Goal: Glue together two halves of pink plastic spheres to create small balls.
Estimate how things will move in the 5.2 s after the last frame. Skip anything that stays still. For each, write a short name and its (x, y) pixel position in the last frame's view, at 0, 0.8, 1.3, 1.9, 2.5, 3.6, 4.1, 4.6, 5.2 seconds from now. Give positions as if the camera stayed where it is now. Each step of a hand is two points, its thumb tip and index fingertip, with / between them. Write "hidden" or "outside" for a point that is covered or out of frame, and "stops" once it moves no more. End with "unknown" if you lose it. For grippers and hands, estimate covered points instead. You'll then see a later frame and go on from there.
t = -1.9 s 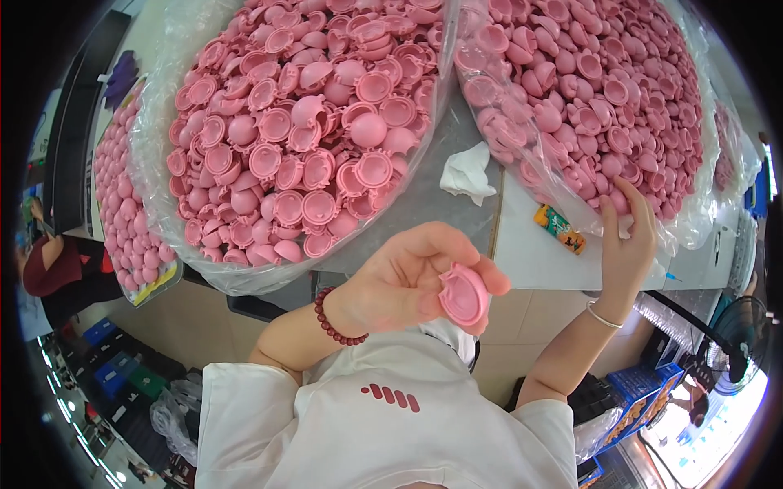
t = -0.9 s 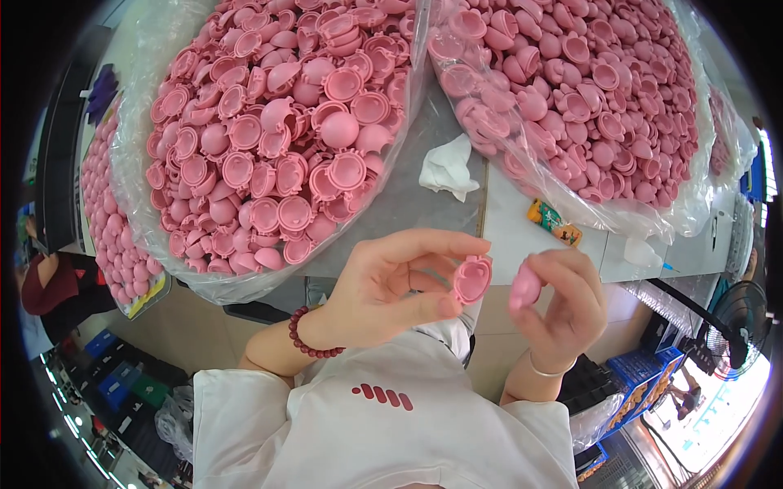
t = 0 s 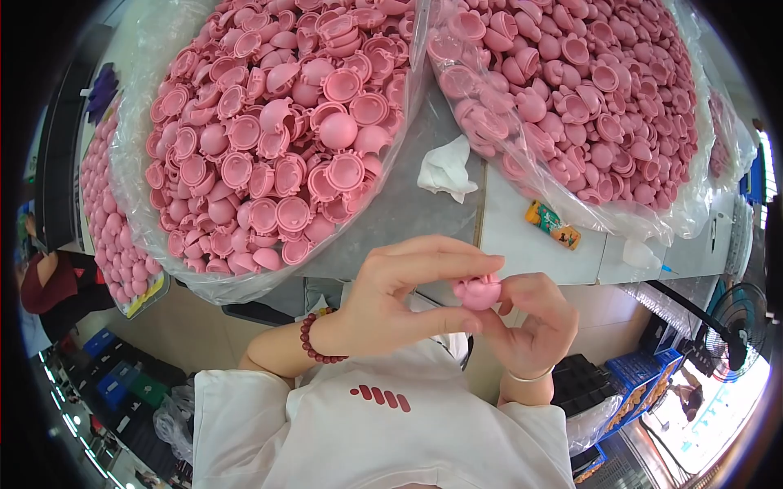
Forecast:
pink plastic half-sphere with rim: (470, 291) (430, 286) (420, 299) (103, 208) hidden hidden hidden hidden hidden
pink plastic half-sphere with ears: (483, 293) (432, 276) (423, 300) (104, 205) hidden hidden hidden hidden hidden
pink plastic half-sphere with rim: hidden hidden hidden hidden (373, 281) (439, 256) (433, 250) (471, 289) (469, 289)
translucent glue bottle with blue nozzle: (641, 256) (647, 256) (570, 296) (527, 286) (516, 310) (531, 319) (537, 315) (584, 327) (554, 363)
left hand: (468, 329)/(490, 264) (399, 295)/(451, 256) (397, 341)/(442, 279) (114, 214)/(102, 205) (318, 254)/(344, 258) (435, 281)/(453, 271) (415, 267)/(421, 264) (458, 311)/(479, 286) (447, 314)/(474, 253)
right hand: (467, 308)/(509, 293) (640, 252)/(650, 252) (564, 303)/(568, 261) (532, 288)/(531, 247) (516, 334)/(507, 279) (492, 344)/(507, 283) (522, 339)/(512, 276) (593, 353)/(599, 283) (523, 421)/(545, 322)

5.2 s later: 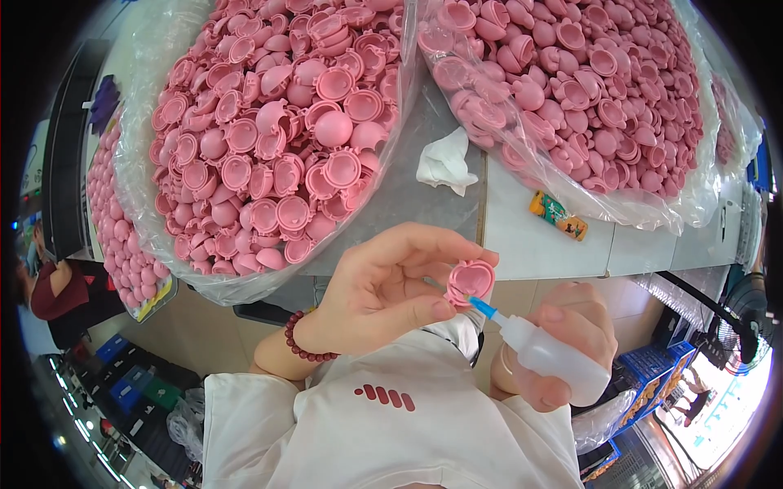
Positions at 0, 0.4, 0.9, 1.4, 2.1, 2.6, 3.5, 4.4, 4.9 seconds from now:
pink plastic half-sphere with rim: (470, 282) (468, 281) (464, 280) (461, 278) (456, 291) (445, 303) (449, 289) (436, 244) (469, 281)
pink plastic half-sphere with ears: hidden hidden hidden hidden hidden (599, 183) (518, 234) (501, 240) (505, 291)
translucent glue bottle with blue nozzle: (553, 358) (555, 350) (564, 347) (629, 333) (643, 246) stops
left hand: (448, 309)/(474, 246) (450, 314)/(463, 249) (448, 309)/(460, 253) (446, 300)/(456, 259) (412, 311)/(449, 244) (401, 307)/(459, 267) (417, 302)/(455, 234) (400, 266)/(428, 191) (452, 310)/(466, 248)
right hand: (526, 419)/(548, 315) (529, 409)/(550, 302) (541, 407)/(560, 299) (615, 369)/(656, 303) (641, 235)/(661, 231) (583, 177)/(595, 157) (506, 229)/(526, 221) (508, 264)/(504, 234) (501, 289)/(519, 273)

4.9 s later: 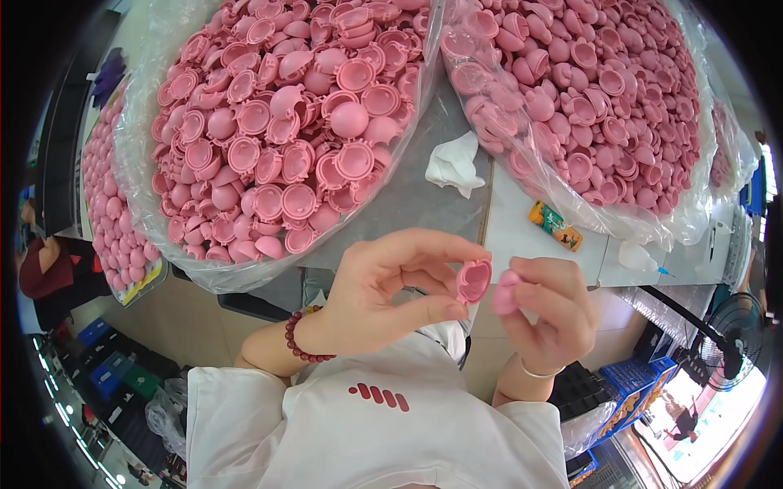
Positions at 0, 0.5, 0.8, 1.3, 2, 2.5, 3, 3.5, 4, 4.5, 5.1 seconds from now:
pink plastic half-sphere with rim: (473, 281) (470, 291) (472, 294) (463, 287) (449, 282) (444, 268) (246, 253) hidden hidden hidden hidden
pink plastic half-sphere with ears: (507, 293) (484, 293) (485, 295) (474, 287) (450, 274) (447, 271) (248, 253) hidden hidden hidden hidden
translucent glue bottle with blue nozzle: (637, 258) (637, 258) (637, 258) (637, 258) (637, 258) (604, 284) (523, 265) (543, 265) (507, 317) (538, 310) (546, 311)
orange and green lighter: (555, 226) (555, 226) (555, 226) (555, 226) (555, 226) (555, 226) (555, 226) (555, 226) (558, 226) (570, 325) (550, 313)
left hand: (455, 309)/(473, 248) (460, 311)/(482, 264) (458, 315)/(480, 267) (466, 323)/(477, 261) (442, 316)/(470, 263) (413, 270)/(465, 245) (266, 297)/(253, 225) (145, 229)/(141, 213) (468, 333)/(484, 300) (511, 310)/(511, 301) (524, 312)/(514, 303)
right hand: (501, 291)/(522, 276) (488, 292)/(506, 297) (491, 294)/(507, 300) (473, 302)/(486, 308) (647, 270)/(662, 273) (597, 293)/(599, 256) (526, 259)/(528, 234) (526, 272)/(530, 236) (550, 236)/(567, 219) (586, 326)/(565, 316) (556, 312)/(537, 312)

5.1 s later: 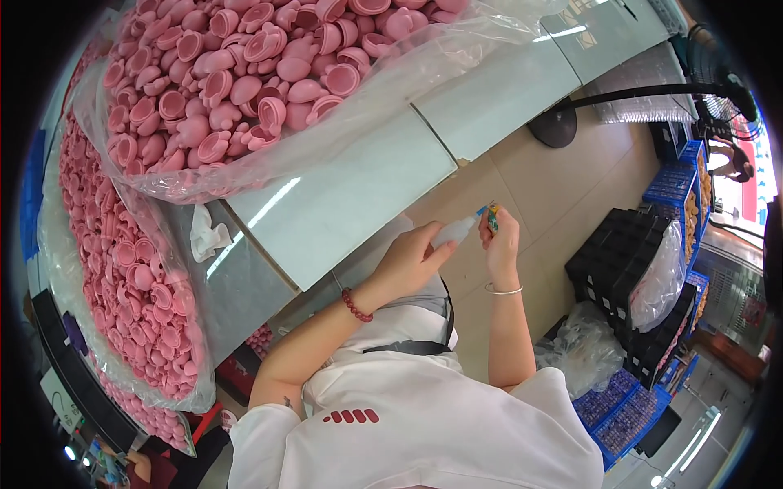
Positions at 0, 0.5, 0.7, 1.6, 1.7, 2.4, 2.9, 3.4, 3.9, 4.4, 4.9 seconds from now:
orange and green lighter: (493, 218) (492, 218) (492, 218) (491, 215) (491, 214) (491, 218) (491, 219) (491, 218) (551, 226) (512, 215) (305, 193)
left hand: (454, 245)/(444, 241) (452, 245)/(439, 245) (453, 245)/(441, 244) (451, 244)/(438, 243) (451, 244)/(438, 243) (449, 243)/(447, 226) (448, 243)/(447, 227) (448, 242)/(448, 224) (446, 239)/(433, 243) (453, 241)/(437, 245) (446, 232)/(439, 235)
right hand: (503, 209)/(485, 225) (501, 209)/(491, 229) (501, 209)/(491, 229) (500, 208)/(489, 228) (500, 208)/(489, 228) (499, 209)/(490, 229) (501, 206)/(487, 226) (501, 207)/(487, 226) (570, 214)/(543, 224) (502, 235)/(514, 203) (491, 255)/(572, 189)

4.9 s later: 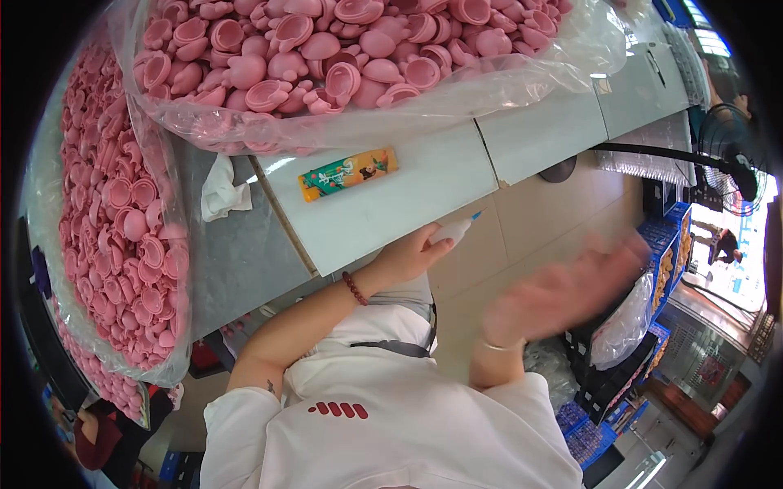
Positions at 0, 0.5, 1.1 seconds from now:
translucent glue bottle with blue nozzle: (451, 231) (452, 235) (566, 233)
left hand: (449, 242)/(440, 243) (451, 246)/(445, 246) (386, 420)/(395, 407)
right hand: (524, 275)/(600, 233) (460, 285)/(461, 276) (583, 245)/(569, 197)

